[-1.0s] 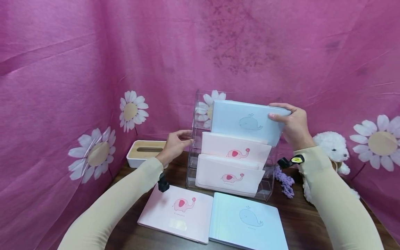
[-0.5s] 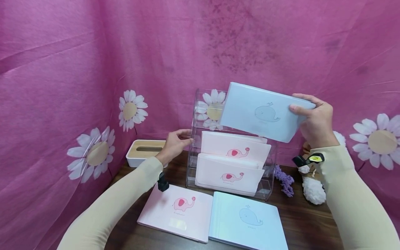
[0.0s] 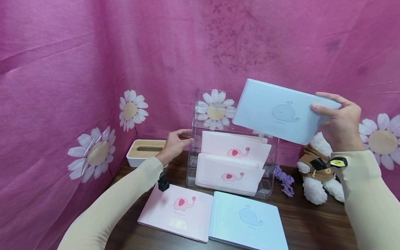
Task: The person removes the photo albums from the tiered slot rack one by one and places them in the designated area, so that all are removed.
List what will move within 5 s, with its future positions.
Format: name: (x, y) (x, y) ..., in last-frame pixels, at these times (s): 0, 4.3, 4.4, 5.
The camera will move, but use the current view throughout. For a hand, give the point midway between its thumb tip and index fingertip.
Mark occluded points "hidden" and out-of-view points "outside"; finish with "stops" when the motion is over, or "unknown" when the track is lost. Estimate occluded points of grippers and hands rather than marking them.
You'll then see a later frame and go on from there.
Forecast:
light blue whale photo album: (283, 111) (322, 231) (322, 232) (321, 235)
right hand: (322, 99) (341, 219) unknown

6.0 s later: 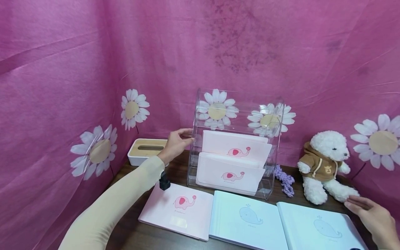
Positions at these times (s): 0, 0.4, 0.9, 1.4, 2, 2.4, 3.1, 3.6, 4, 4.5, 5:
right hand: (356, 201) (368, 173) (346, 143) (308, 130) (277, 127) (268, 129) (260, 133) (256, 140) (256, 141) (255, 142) (257, 138)

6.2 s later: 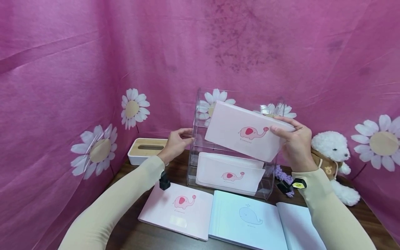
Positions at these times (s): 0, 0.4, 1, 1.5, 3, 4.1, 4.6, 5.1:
pink elephant photo album: (247, 131) (246, 133) (242, 143) (236, 161) (212, 236) (203, 246) stops
right hand: (278, 121) (279, 122) (278, 134) (270, 150) (239, 220) (225, 249) (226, 247) (227, 247)

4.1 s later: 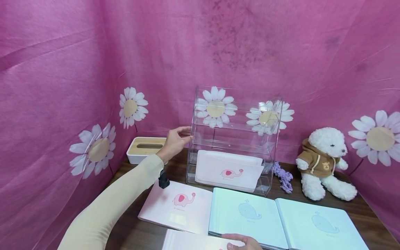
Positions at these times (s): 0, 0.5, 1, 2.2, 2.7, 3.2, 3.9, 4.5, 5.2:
right hand: (225, 246) (225, 243) (227, 243) (249, 190) (256, 168) (259, 155) (254, 157) (249, 161) (250, 161)

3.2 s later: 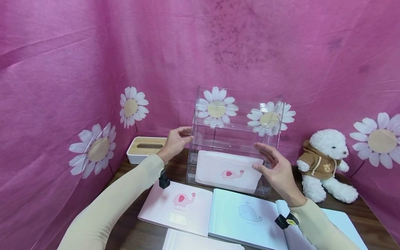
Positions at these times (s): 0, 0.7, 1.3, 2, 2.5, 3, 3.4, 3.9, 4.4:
pink elephant photo album: (229, 172) (229, 172) (228, 171) (228, 169) (228, 169) (230, 166) (233, 162) (241, 158) (259, 172)
right hand: (260, 156) (255, 158) (250, 162) (250, 162) (250, 160) (253, 156) (259, 152) (272, 148) (293, 159)

